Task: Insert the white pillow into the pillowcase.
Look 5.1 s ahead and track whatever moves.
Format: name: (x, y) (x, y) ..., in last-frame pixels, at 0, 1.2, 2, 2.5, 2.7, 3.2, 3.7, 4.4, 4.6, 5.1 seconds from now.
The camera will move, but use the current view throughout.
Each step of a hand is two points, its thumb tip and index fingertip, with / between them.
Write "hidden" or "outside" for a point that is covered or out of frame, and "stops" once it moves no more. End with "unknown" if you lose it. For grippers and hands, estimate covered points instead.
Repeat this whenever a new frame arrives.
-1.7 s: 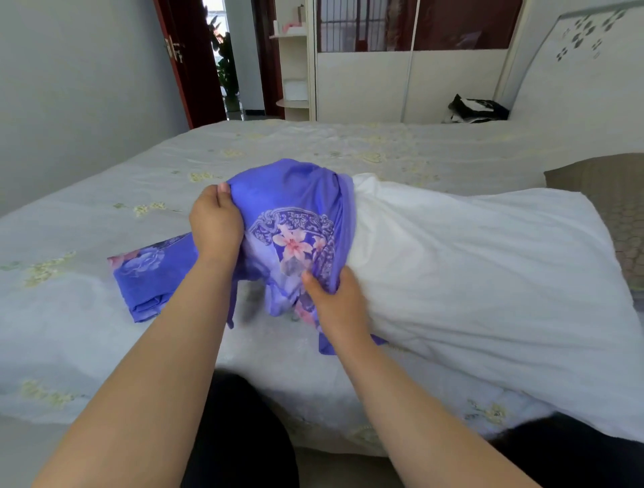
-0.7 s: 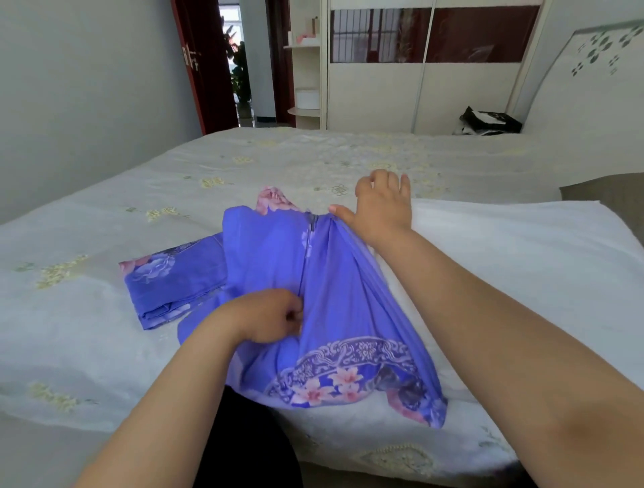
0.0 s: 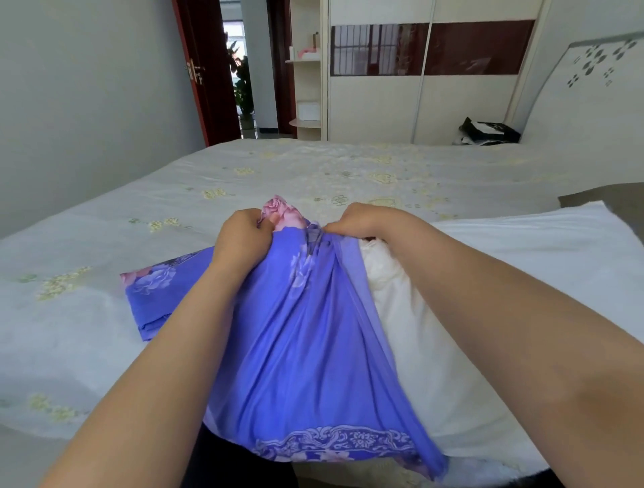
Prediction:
white pillow: (453, 332) (500, 346) (538, 328) (537, 340) (585, 340) (568, 345) outside (363, 218) (358, 220) (361, 214)
purple floral pillowcase: (307, 342) (325, 317) (338, 321) (325, 322) (359, 331) (346, 316) (379, 297) (415, 372) (416, 369) (409, 359)
left hand: (273, 213)/(256, 234) (236, 234)/(227, 234) (315, 237)/(310, 219) (368, 273)/(364, 252) (367, 278)/(362, 258) (395, 384)/(365, 366) (325, 297)/(329, 249) (305, 286)/(313, 318) (324, 285)/(306, 306) (288, 291)/(281, 283)
right hand: (320, 230)/(350, 235) (424, 187)/(420, 210) (404, 271)/(397, 244) (392, 348)/(412, 300) (508, 362)/(520, 334) (461, 373)/(429, 408) (452, 182)/(477, 236) (388, 274)/(399, 266) (376, 256)/(381, 256) (420, 241)/(445, 214)

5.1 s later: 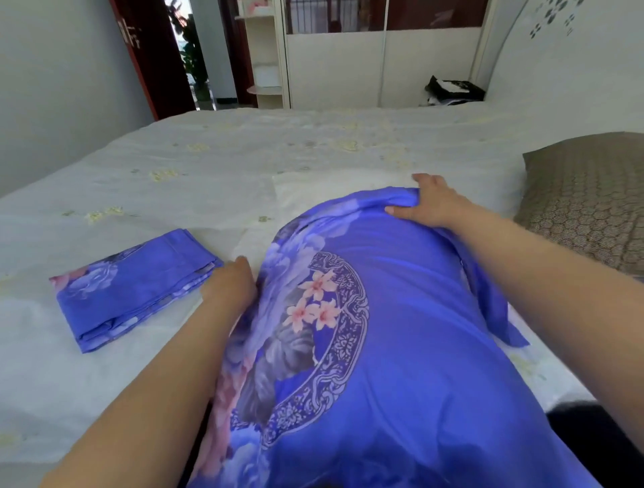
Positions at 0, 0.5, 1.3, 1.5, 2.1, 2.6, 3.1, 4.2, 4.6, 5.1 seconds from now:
white pillow: (322, 187) (341, 178) hidden hidden hidden hidden hidden hidden hidden hidden
purple floral pillowcase: (382, 337) (384, 318) (380, 306) (385, 306) (376, 267) (378, 279) (378, 275) (377, 275) (377, 259) (376, 257)
left hand: (249, 278)/(241, 270) (360, 228)/(342, 225) (260, 205)/(260, 227) (288, 218)/(285, 251) (326, 211)/(315, 214) (317, 303)/(297, 275) (281, 287)/(276, 293) (270, 289)/(265, 298) (287, 242)/(290, 253) (314, 256)/(298, 275)
right hand: (387, 212)/(412, 181) (462, 246)/(454, 242) (411, 200)/(417, 246) (418, 204)/(403, 240) (410, 200)/(433, 192) (425, 325)/(433, 279) (476, 286)/(485, 291) (473, 294)/(472, 298) (464, 242)/(467, 254) (441, 267)/(450, 289)

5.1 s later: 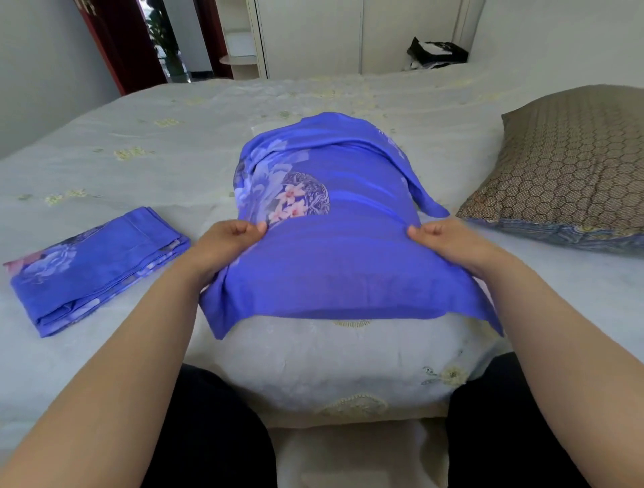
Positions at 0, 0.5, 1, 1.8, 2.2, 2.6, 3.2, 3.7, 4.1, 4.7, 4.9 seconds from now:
white pillow: hidden hidden hidden outside (333, 128) (338, 132) (349, 133) (353, 132) stops
purple floral pillowcase: (337, 221) (328, 213) (327, 227) (370, 185) (366, 239) (356, 251) (360, 241) (352, 240) (349, 238) stops
left hand: (272, 223)/(258, 244) (237, 267)/(249, 252) (211, 236)/(205, 239) (345, 220)/(368, 214) (236, 235)/(279, 236) (339, 286)/(326, 239) (343, 261)/(328, 262) (316, 239)/(304, 241) (403, 308)/(383, 276) (402, 285)/(390, 295) (395, 272)/(380, 276)
right hand: (401, 227)/(417, 251) (441, 232)/(416, 240) (433, 230)/(417, 271) (306, 160)/(319, 147) (254, 256)/(255, 236) (405, 311)/(428, 253) (464, 278)/(474, 285) (404, 270)/(423, 256) (402, 270)/(405, 275) (418, 306)/(427, 307) (450, 289)/(460, 292)

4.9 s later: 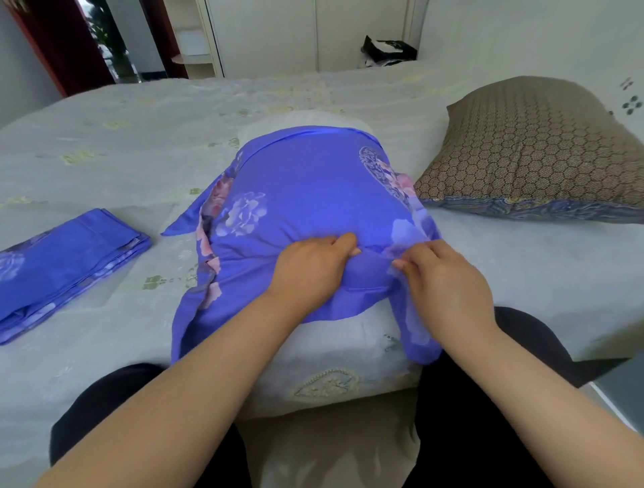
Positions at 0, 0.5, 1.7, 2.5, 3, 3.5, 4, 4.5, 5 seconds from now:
white pillow: (302, 120) (297, 121) (290, 121) (371, 156) (369, 158) (379, 161) (373, 162) (376, 158) (383, 162)
purple floral pillowcase: (302, 216) (309, 222) (295, 214) (235, 222) (231, 232) (235, 235) (222, 236) (232, 238) (220, 257)
left hand: (349, 246)/(337, 252) (279, 267)/(261, 267) (321, 281)/(302, 242) (127, 261)/(135, 247) (188, 281)/(170, 298) (206, 304)/(207, 331) (154, 270)/(160, 273) (66, 255)/(83, 266) (107, 291)/(127, 289)
right hand: (397, 257)/(407, 260) (379, 259)/(399, 260) (346, 250)/(352, 208) (200, 254)/(235, 243) (229, 274)/(254, 256) (244, 329)/(244, 313) (337, 194)/(345, 226) (384, 192)/(389, 210) (309, 163)/(328, 171)

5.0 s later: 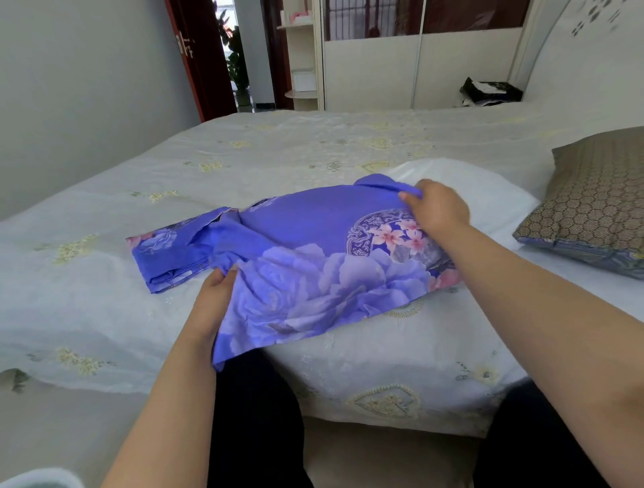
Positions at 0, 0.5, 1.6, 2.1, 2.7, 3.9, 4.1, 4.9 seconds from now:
white pillow: (483, 196) (493, 196) (461, 176) (435, 129) (479, 86) (469, 191) (488, 162) (487, 174)
purple floral pillowcase: (322, 257) (332, 257) (330, 264) (320, 238) (331, 217) (314, 221) (322, 202) (320, 223)
left hand: (242, 266)/(253, 267) (273, 302)/(267, 317) (242, 218)/(252, 222) (212, 169)/(213, 168) (214, 150)/(216, 158) (282, 290)/(294, 239) (249, 230)/(258, 197) (291, 206)/(255, 199)
right hand: (408, 190)/(424, 199) (441, 194)/(445, 171) (354, 168)/(357, 160) (365, 149)/(379, 158) (454, 100)/(461, 115) (416, 224)/(413, 235) (419, 169)/(412, 176) (355, 192)/(390, 182)

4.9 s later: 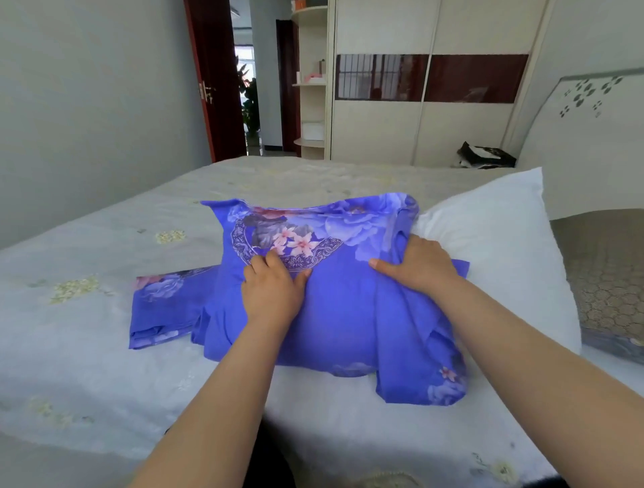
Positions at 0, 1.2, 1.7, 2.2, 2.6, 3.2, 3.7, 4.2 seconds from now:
white pillow: (503, 257) (538, 351) (540, 321) (551, 448) (584, 467) (578, 482) (397, 344) (426, 350)
purple floral pillowcase: (332, 287) (339, 346) (322, 347) (343, 360) (352, 356) (358, 368) (386, 221) (380, 254)
left hand: (305, 269)/(269, 258) (323, 293)/(314, 304) (361, 272)/(343, 296) (317, 264)/(317, 262) (348, 296)/(339, 269) (366, 340)/(367, 339) (406, 272)/(383, 250) (402, 308)/(398, 307)
right hand: (370, 260)/(403, 250) (421, 269)/(431, 284) (412, 239)/(419, 254) (497, 258)/(490, 267) (519, 275)/(534, 283) (516, 287)/(516, 303) (491, 286)/(498, 287) (475, 288)/(475, 294)

